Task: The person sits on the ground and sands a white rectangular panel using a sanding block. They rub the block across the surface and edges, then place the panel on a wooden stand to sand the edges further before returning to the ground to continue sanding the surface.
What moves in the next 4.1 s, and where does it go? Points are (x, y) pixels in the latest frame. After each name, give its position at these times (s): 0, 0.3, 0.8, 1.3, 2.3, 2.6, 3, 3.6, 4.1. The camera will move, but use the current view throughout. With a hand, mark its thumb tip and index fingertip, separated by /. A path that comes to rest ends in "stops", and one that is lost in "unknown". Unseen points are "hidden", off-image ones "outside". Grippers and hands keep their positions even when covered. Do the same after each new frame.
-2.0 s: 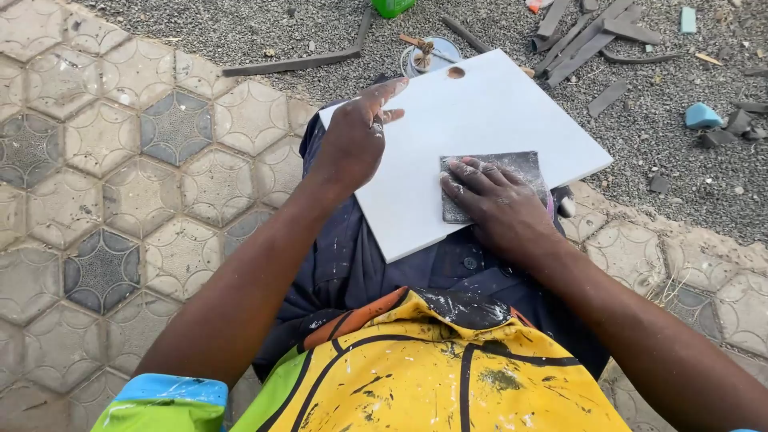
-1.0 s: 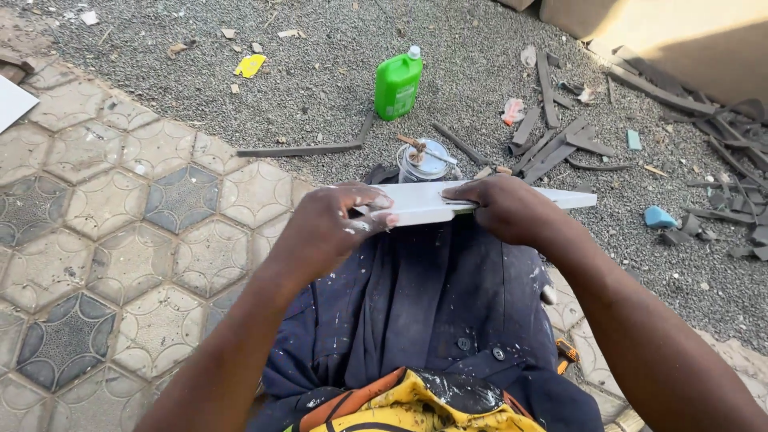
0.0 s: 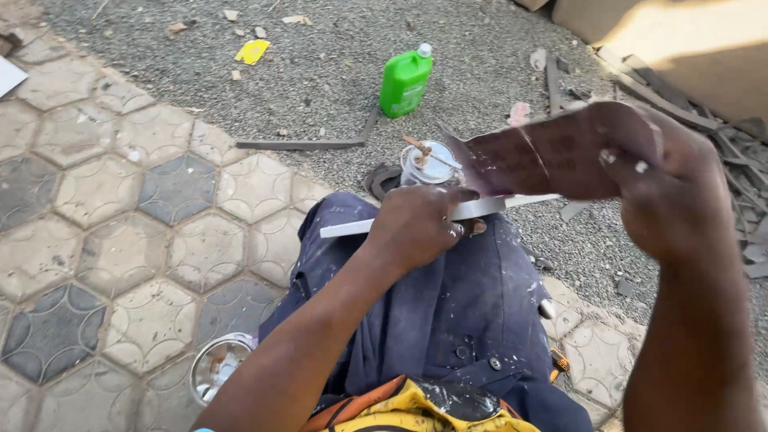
white rectangular panel: (462, 211) (468, 211) (449, 203) (435, 193) (454, 195) (471, 186) (485, 170) (399, 128) (411, 175)
folded gray and purple sandpaper: (558, 154) (585, 202) (533, 232) (505, 270) (579, 209) (561, 198) (576, 185) (473, 122) (479, 139)
left hand: (461, 224)/(473, 194) (477, 227)/(473, 194) (486, 217)/(484, 188) (467, 218)/(484, 193) (473, 225)/(485, 198) (471, 204)/(467, 176) (436, 176)/(425, 154) (307, 118)/(304, 111) (318, 148)/(313, 166)
right hand: (606, 158)/(584, 125) (634, 228)/(634, 213) (616, 213)/(561, 195) (491, 228)/(496, 223) (591, 204)/(602, 199) (568, 198)/(568, 182) (588, 171)/(600, 160) (497, 122)/(493, 124) (493, 127)/(497, 127)

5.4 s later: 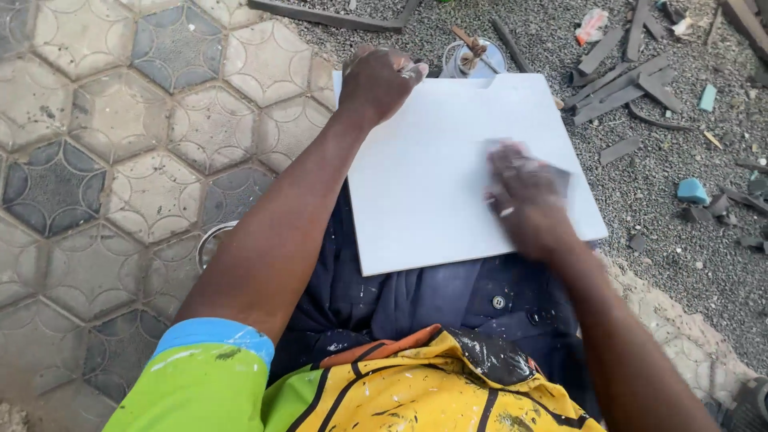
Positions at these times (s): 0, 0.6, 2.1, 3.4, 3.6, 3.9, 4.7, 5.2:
white rectangular panel: (462, 174) (472, 204) (493, 181) (452, 217) (422, 152) (339, 112) (323, 163) (337, 172)
folded gray and purple sandpaper: (530, 178) (486, 142) (445, 154) (529, 133) (540, 114) (511, 253) (463, 240) (488, 184)
left hand: (422, 67)/(406, 69) (406, 12)/(413, 43) (428, 27)/(408, 59) (353, 142)/(343, 158) (320, 10)/(315, 25) outside (498, 102)/(450, 90) (501, 88)/(456, 87)
right hand: (490, 193)/(496, 152) (439, 145)/(452, 101) (400, 175)/(390, 139) (571, 117)/(549, 140) (593, 102)/(560, 110) (541, 223)/(517, 228) (427, 224)/(445, 236) (463, 159)/(476, 170)

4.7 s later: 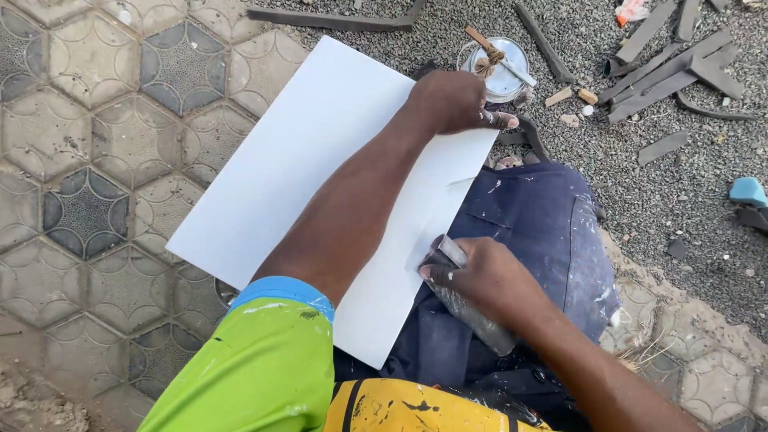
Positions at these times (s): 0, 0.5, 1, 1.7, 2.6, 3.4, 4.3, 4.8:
white rectangular panel: (330, 198) (344, 206) (337, 203) (335, 217) (319, 219) (337, 257) (410, 254) (412, 218)
folded gray and purple sandpaper: (466, 294) (493, 233) (499, 236) (484, 288) (466, 307) (482, 208) (617, 196) (501, 131)
left hand: (512, 129)/(460, 114) (514, 114)/(466, 111) (489, 104)/(466, 117) (508, 94)/(480, 110) (485, 61)/(489, 66) (454, 74)/(449, 97) (317, 206)/(313, 214) (341, 207)/(339, 228)
right hand: (428, 276)/(447, 289) (465, 206)/(480, 217) (468, 206)/(491, 229) (479, 309)/(444, 303) (447, 354)/(419, 316) (478, 234)/(435, 198) (655, 178)/(632, 169) unknown

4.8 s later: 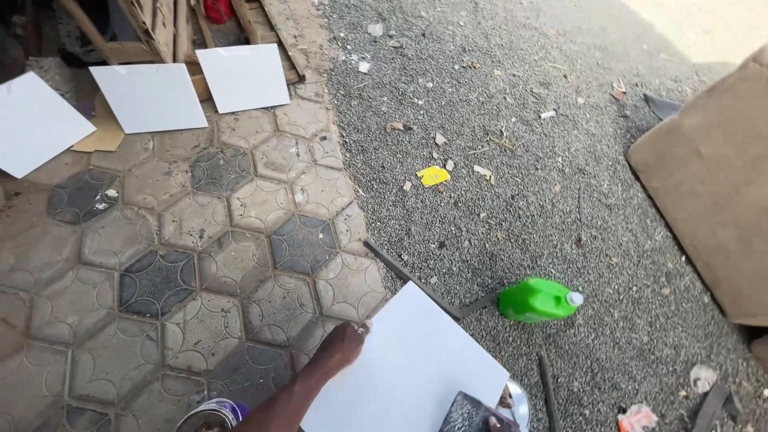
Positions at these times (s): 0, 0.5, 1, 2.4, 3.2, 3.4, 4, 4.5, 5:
white rectangular panel: (408, 372) (397, 241) (376, 134) (352, 5) (354, 15) (354, 15) (340, 32) (320, 56) (308, 89)
folded gray and purple sandpaper: (495, 341) (451, 272) (419, 149) outside outside outside (352, 6) (326, 41) (317, 68)
left hand: (367, 328)/(354, 343) (329, 260)/(338, 263) (294, 146)/(313, 159) (303, 55)/(330, 83) (336, 64)/(354, 55) (336, 64)/(350, 54) (335, 57)/(340, 54) (343, 59)/(340, 57) (368, 70)/(362, 73)

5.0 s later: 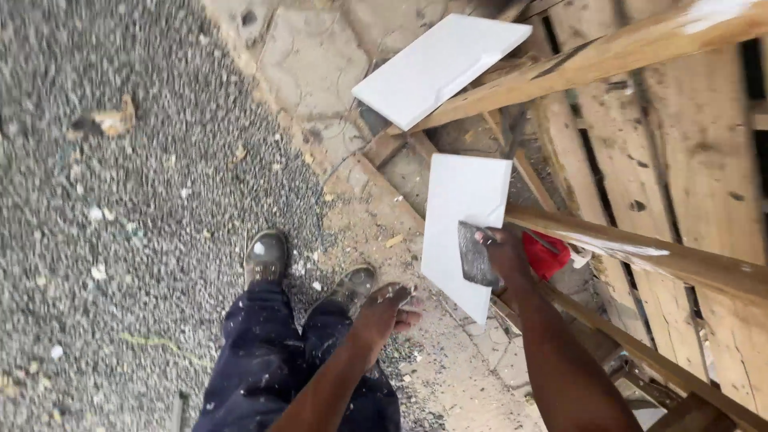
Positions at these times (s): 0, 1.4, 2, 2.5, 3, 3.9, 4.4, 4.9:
white rectangular panel: (462, 230) (585, 240) (585, 240) (585, 240) (585, 240) (585, 240) hidden hidden
folded gray and purple sandpaper: (480, 254) (589, 320) outside outside outside outside hidden hidden
left hand: (406, 290)/(411, 287) (521, 295)/(514, 291) outside outside outside outside unknown
right hand: (484, 237)/(488, 231) (621, 323)/(610, 300) outside outside outside outside unknown

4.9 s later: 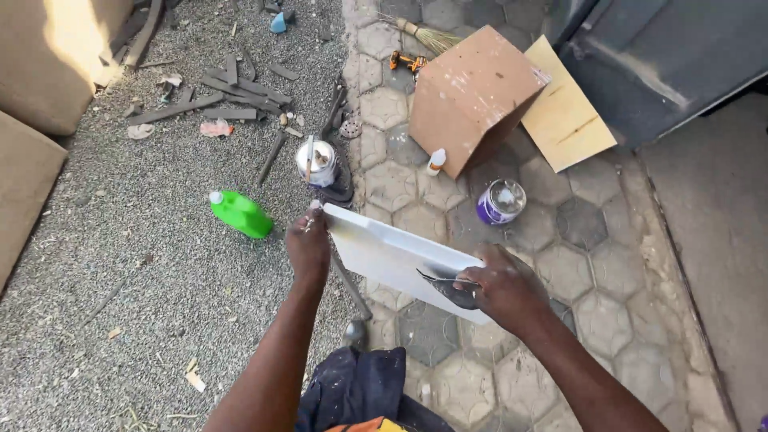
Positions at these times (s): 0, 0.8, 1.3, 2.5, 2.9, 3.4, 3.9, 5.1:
folded gray and purple sandpaper: (451, 289) (399, 208) (373, 179) (403, 152) (417, 154) (376, 79) (386, 113) (382, 118)
white rectangular panel: (402, 262) (368, 235) (358, 219) (424, 183) (435, 169) (429, 166) (421, 164) (421, 181)
left hand: (318, 210)/(326, 217) (294, 228)/(290, 241) (306, 234)/(305, 248) (426, 243)/(426, 254) (423, 209)/(419, 222) (402, 150)/(398, 170) (397, 151)/(385, 158) (383, 124)/(372, 144)
right hand: (469, 287)/(466, 284) (401, 186)/(397, 193) (363, 171)/(361, 170) (398, 153)/(392, 149) (411, 154)/(401, 148) (371, 63)/(364, 62) (389, 113)/(378, 120) (386, 120)/(383, 126)

